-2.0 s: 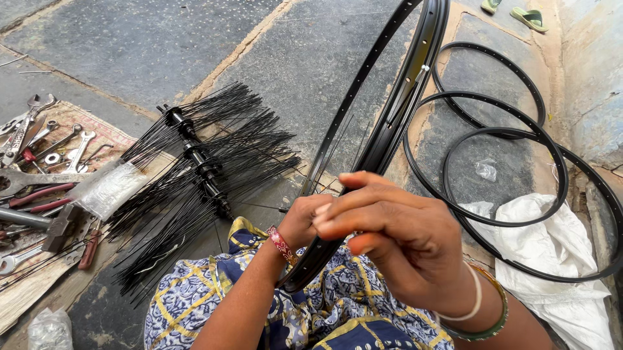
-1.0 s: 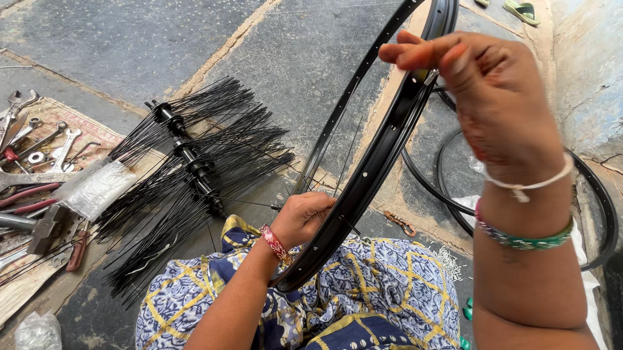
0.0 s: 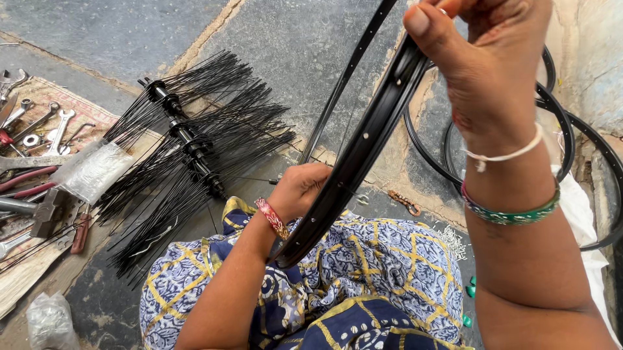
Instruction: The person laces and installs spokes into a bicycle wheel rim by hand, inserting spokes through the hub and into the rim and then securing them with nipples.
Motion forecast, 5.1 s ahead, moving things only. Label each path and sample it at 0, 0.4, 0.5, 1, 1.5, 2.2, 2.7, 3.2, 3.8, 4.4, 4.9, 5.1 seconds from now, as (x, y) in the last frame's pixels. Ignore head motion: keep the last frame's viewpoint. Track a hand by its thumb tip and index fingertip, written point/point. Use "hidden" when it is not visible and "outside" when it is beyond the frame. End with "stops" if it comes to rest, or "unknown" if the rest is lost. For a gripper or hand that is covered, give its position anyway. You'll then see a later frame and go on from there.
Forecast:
black bicycle wheel rim: (368, 122) (334, 107) (333, 103) (329, 85) (335, 94) (351, 98) (342, 102) (335, 102) (350, 99) (349, 92) (347, 90) (349, 82)
black wheel hub with spokes: (310, 190) (302, 155) (306, 149) (331, 118) (319, 133) (338, 122) (350, 120) (319, 119) (328, 123) (327, 119) (356, 114) (343, 114)
left hand: (331, 182)/(337, 178) (310, 151)/(319, 142) (262, 131)/(283, 132) (305, 134)/(293, 91) (301, 66)/(288, 18) (293, 79)/(289, 26) (303, 109)/(323, 83) (325, 96)/(313, 86) (333, 86)/(326, 77) (329, 63)/(322, 60) (325, 46)/(325, 50) (319, 63)/(316, 54)

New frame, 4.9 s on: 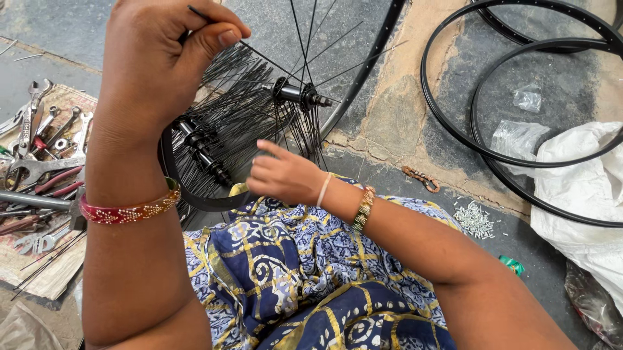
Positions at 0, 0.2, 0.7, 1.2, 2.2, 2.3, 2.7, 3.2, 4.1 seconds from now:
black bicycle wheel rim: (277, 68) (281, 58) (279, 44) (255, 80) (258, 83) (258, 83) (257, 84) (258, 93) (261, 96)
black wheel hub with spokes: (295, 94) (292, 94) (287, 99) (284, 107) (281, 105) (281, 105) (282, 106) (287, 108) (288, 108)
left hand: (235, 22)/(239, 26) (238, 43)/(234, 32) (246, 60)/(289, 36) (230, 76)/outside (238, 70)/(266, 96) (238, 72)/(266, 83) (238, 69)/(267, 97) (238, 71)/(271, 76) (242, 72)/(279, 93)
right hand: (260, 177)/(264, 179) (267, 141)/(265, 147) (309, 91)/(305, 90) (304, 98)/(301, 101) (304, 92)/(304, 97) (305, 91)/(303, 94) (306, 93)/(301, 95) (303, 92)/(299, 80) (303, 97)/(313, 59)

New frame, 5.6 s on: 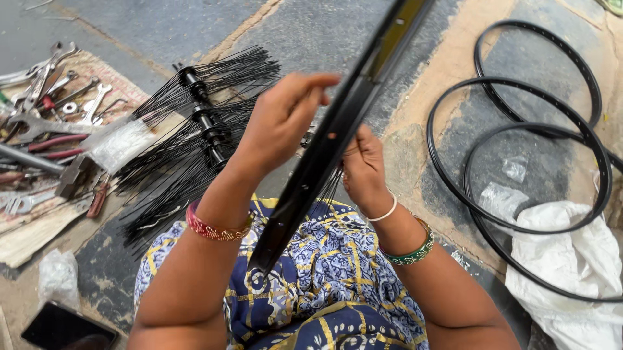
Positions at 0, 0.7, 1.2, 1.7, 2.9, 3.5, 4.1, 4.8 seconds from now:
black bicycle wheel rim: (341, 126) (321, 134) (344, 123) (347, 121) (326, 136) (352, 131) (357, 133) (362, 138)
black wheel hub with spokes: (329, 146) (343, 138) (354, 132) (363, 130) (338, 158) (331, 153) (330, 157) (332, 160)
left hand: (316, 91)/(331, 81) (332, 138)/(323, 145) (345, 138)/(330, 142) (357, 139)/(343, 142) (346, 159)/(347, 162) (344, 153)/(351, 161) (346, 160)/(349, 165) (354, 173)/(360, 172)
right hand: (349, 134)/(338, 131) (427, 179)/(427, 164) (437, 242)/(438, 229) (452, 230)/(457, 223) (432, 209)/(425, 201) (435, 199)/(423, 199) (406, 56)/(411, 67) (395, 67)/(409, 71)

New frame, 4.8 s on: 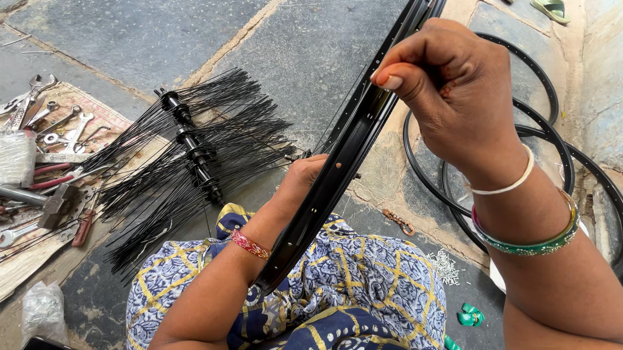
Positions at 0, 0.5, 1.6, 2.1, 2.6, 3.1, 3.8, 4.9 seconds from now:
black bicycle wheel rim: (349, 141) (347, 142) (348, 139) (347, 137) (344, 135) (351, 135) (353, 129) (352, 130)
small silver spoke nipple: (375, 77) (373, 79) (369, 90) (379, 87) (379, 82) (386, 80) (396, 70) (395, 62)
left hand: (343, 176)/(348, 175) (341, 166)/(345, 177) (342, 175)/(346, 176) (339, 170)/(346, 173) (340, 169)/(343, 173) (338, 171)/(345, 169) (339, 168)/(345, 162) (341, 168)/(346, 161)
right hand: (374, 71)/(386, 75) (374, 80)/(389, 77) (365, 101)/(370, 82) (366, 100)/(378, 70) (434, 52)/(397, 38) (423, 73)/(407, 69) (399, 208)/(389, 200) (366, 236)/(346, 224)

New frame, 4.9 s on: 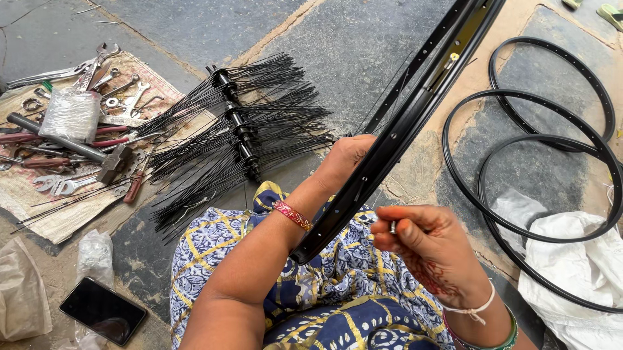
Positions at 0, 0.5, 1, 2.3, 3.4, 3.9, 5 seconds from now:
black bicycle wheel rim: (399, 122) (399, 122) (402, 115) (401, 121) (400, 122) (404, 123) (371, 110)
black wheel hub with spokes: (358, 148) (358, 146) (360, 147) (359, 151) (361, 149) (362, 147) (380, 107)
small silver spoke nipple: (393, 227) (396, 225) (356, 213) (350, 209) (347, 209) (350, 208) hidden
left hand: (383, 158)/(388, 152) (381, 157)/(389, 153) (374, 161)/(379, 157) (376, 159)/(379, 161) (376, 167)/(383, 161) (380, 164)/(382, 164) (337, 159)/(329, 118)
right hand: (405, 224)/(386, 211) (406, 226)/(384, 210) (350, 207)/(346, 200) (328, 236)/(363, 181) (331, 227)/(341, 187) (330, 220)/(347, 183) (453, 83)/(457, 69)

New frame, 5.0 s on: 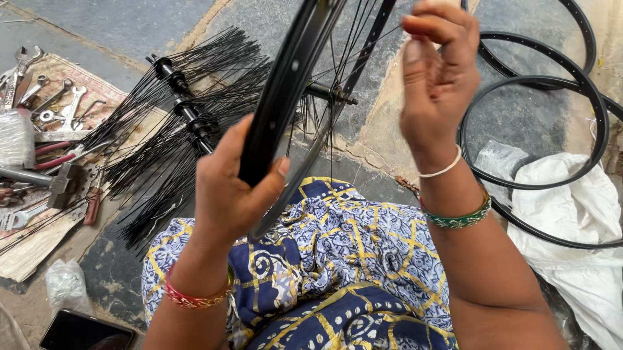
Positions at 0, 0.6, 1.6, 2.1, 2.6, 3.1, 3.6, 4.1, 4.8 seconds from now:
black bicycle wheel rim: (311, 97) (330, 71) (325, 73) (328, 75) (324, 76) (332, 79) (331, 81) (331, 81) (313, 77)
black wheel hub with spokes: (321, 92) (338, 80) (327, 69) (350, 64) (345, 62) (337, 82) (337, 81) (363, 77) (344, 81)
left hand: (283, 161)/(265, 116) (306, 80)/(273, 30) (267, 78)/(296, 58) (272, 84)/(307, 58) (299, 87)/(291, 79) (310, 96)/(305, 80) (305, 91)/(295, 80) (293, 91)/(287, 82) (273, 78)/(260, 70)
right hand: (401, 51)/(401, 34) (381, 69)/(375, 65) (331, 143)/(328, 120) (332, 137)/(313, 104) (285, 159)/(277, 138) (333, 111)/(334, 109) (331, 115)/(332, 107) (290, 150)/(294, 153) (302, 124)/(295, 123)

